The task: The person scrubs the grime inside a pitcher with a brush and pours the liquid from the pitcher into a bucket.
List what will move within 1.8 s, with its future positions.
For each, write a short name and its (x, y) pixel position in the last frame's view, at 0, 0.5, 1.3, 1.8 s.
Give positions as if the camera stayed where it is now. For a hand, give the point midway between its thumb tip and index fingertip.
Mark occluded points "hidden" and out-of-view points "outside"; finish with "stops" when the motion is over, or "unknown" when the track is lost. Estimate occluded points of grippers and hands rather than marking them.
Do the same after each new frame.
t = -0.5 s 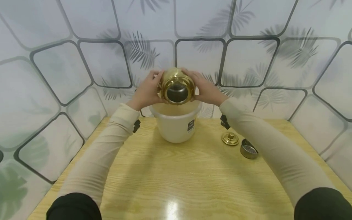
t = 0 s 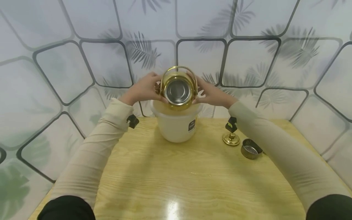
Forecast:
gold metal pitcher: (179, 92) (194, 115) (203, 154) (201, 158)
left hand: (169, 92) (181, 118) (190, 158) (189, 159)
right hand: (190, 87) (207, 112) (214, 150) (211, 153)

